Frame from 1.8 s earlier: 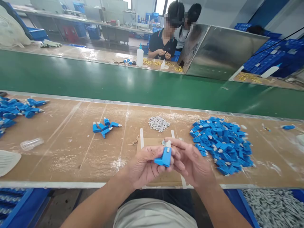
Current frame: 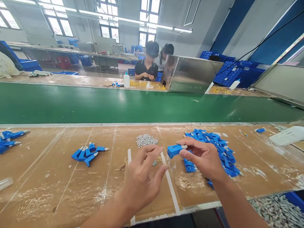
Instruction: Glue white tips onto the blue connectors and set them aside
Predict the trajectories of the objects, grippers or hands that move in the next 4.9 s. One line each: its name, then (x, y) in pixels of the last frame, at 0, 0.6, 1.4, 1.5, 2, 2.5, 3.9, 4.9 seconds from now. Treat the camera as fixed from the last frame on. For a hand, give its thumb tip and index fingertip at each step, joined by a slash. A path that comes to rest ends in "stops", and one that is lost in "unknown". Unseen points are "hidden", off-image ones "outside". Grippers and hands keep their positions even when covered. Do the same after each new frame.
blue connector with white tip: (175, 151) (132, 172) (136, 181) (136, 182) (144, 184) (154, 189) (140, 186) (127, 196)
thin wooden glue stick: hidden (160, 174) (156, 186) (155, 188) (164, 181) (161, 181) (161, 183) hidden
left hand: (163, 169)/(165, 150) (133, 167)/(137, 165) (137, 177)/(142, 173) (137, 178)/(142, 175) (142, 178)/(149, 178) (152, 182)/(161, 184) (140, 179)/(144, 182) (126, 189)/(130, 186)
right hand: (179, 150)/(176, 144) (163, 176)/(162, 173) (157, 186)/(155, 188) (157, 188)/(153, 189) (167, 179)/(167, 181) (168, 181)/(165, 180) (166, 183)/(162, 182) unknown

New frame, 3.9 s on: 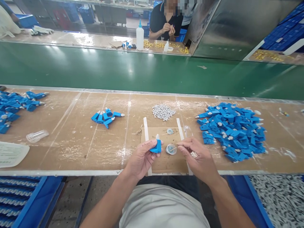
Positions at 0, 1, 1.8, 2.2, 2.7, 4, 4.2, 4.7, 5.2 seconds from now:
blue connector with white tip: (156, 146) (143, 153) (162, 145) (161, 144) (158, 144) (160, 147) (161, 147) (162, 148) (163, 149)
small whitish tip insert: hidden hidden (168, 137) (166, 137) (162, 139) (164, 142) (166, 142) stops
left hand: (157, 141)/(161, 144) (142, 148)/(145, 146) (163, 140)/(163, 137) (162, 138)/(161, 137) (160, 140)/(159, 140) (162, 141)/(159, 145) (163, 141)/(161, 145) (162, 141)/(162, 147) (162, 141)/(165, 147)

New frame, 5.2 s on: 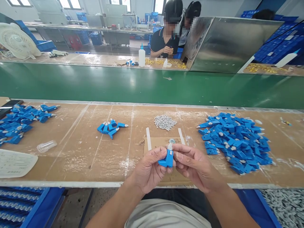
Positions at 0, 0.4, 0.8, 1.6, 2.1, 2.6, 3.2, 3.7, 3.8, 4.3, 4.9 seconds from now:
blue connector with white tip: (167, 158) (167, 156) (100, 124) hidden hidden hidden hidden hidden hidden hidden hidden
blue connector with white tip: hidden hidden hidden (200, 121) (195, 132) (161, 145) (158, 147) (159, 148) (162, 149) (174, 159) (173, 160)
thin wooden glue stick: hidden hidden (200, 160) hidden hidden (179, 156) (178, 158) (183, 156) (184, 154) (186, 153) (182, 152)
left hand: (166, 151)/(169, 156) (166, 150)/(171, 155) (97, 112)/(97, 118) (142, 143)/(143, 136) (194, 139)/(188, 128) (163, 144)/(162, 142) (159, 145)/(159, 144) (160, 145)/(161, 146) (162, 146)/(164, 147) (170, 153)/(179, 158) (171, 153)/(179, 159)
right hand: (177, 154)/(169, 148) (172, 152)/(166, 147) (205, 163)/(198, 159) (198, 122)/(198, 121) (196, 137)/(192, 124) (182, 156)/(180, 156) (178, 157)/(175, 158) (185, 152)/(185, 156) (189, 149)/(188, 153) (192, 150)/(193, 154) (186, 150)/(187, 153)

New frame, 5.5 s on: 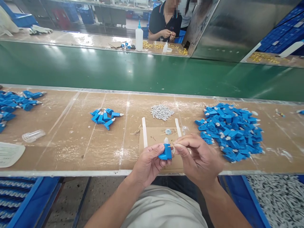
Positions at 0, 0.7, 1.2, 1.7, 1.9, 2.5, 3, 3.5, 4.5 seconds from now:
blue connector with white tip: (166, 152) (160, 153) (149, 151) (148, 152) (149, 152) (149, 148) (162, 144) (165, 146) (167, 150)
thin wooden glue stick: (174, 147) (179, 148) (171, 126) (169, 128) (167, 130) (163, 133) hidden hidden hidden
small whitish tip insert: hidden hidden hidden hidden hidden (168, 127) (180, 138) (170, 142) (172, 146)
left hand: (164, 145)/(171, 151) (160, 148)/(166, 149) (148, 146)/(152, 145) (148, 147)/(152, 147) (148, 147)/(152, 147) (149, 143)/(154, 142) (159, 138)/(166, 139) (163, 142)/(168, 142) (167, 143)/(171, 150)
right hand: (177, 146)/(177, 148) (186, 146)/(185, 148) (175, 123)/(173, 124) (165, 120)/(161, 123) (164, 120)/(162, 124) (169, 126)/(166, 125) (180, 138)/(180, 137) (172, 143)/(170, 145) (173, 147)/(167, 140)

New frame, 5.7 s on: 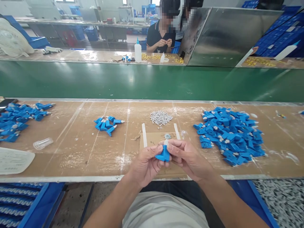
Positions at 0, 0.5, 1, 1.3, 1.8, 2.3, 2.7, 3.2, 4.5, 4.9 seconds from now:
blue connector with white tip: (164, 153) (126, 137) (93, 124) (93, 124) hidden hidden hidden hidden hidden hidden
blue connector with white tip: hidden hidden hidden (211, 111) (188, 152) (153, 146) (151, 148) (159, 152) (170, 158) (167, 157)
thin wooden glue stick: hidden hidden hidden hidden hidden (173, 151) (169, 150) (178, 149) (176, 149) (180, 151)
right hand: (168, 144)/(164, 154) (183, 148)/(176, 144) (204, 117)/(202, 114) (202, 111)/(199, 111) (203, 149)/(189, 136) (173, 151)/(174, 154) (170, 150)/(168, 151) (183, 144)/(181, 145) (181, 152)/(179, 151) (191, 149)/(189, 148)

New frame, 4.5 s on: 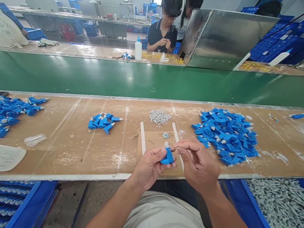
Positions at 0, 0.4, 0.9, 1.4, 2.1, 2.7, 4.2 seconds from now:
blue connector with white tip: (168, 156) (164, 155) (159, 156) (146, 154) (146, 156) (148, 150) (158, 153)
thin wooden glue stick: (174, 148) (179, 150) (175, 150) (167, 130) hidden hidden hidden
left hand: (166, 148)/(173, 153) (163, 150)/(171, 150) (158, 151)/(166, 150) (144, 149)/(150, 148) (144, 151)/(150, 149) (145, 146)/(152, 143) (159, 150)/(161, 142)
right hand: (180, 151)/(178, 149) (190, 148)/(188, 147) (180, 149)/(178, 149) (170, 127)/(169, 129) (156, 127)/(156, 131) (161, 144)/(159, 143) (163, 151)/(161, 151)

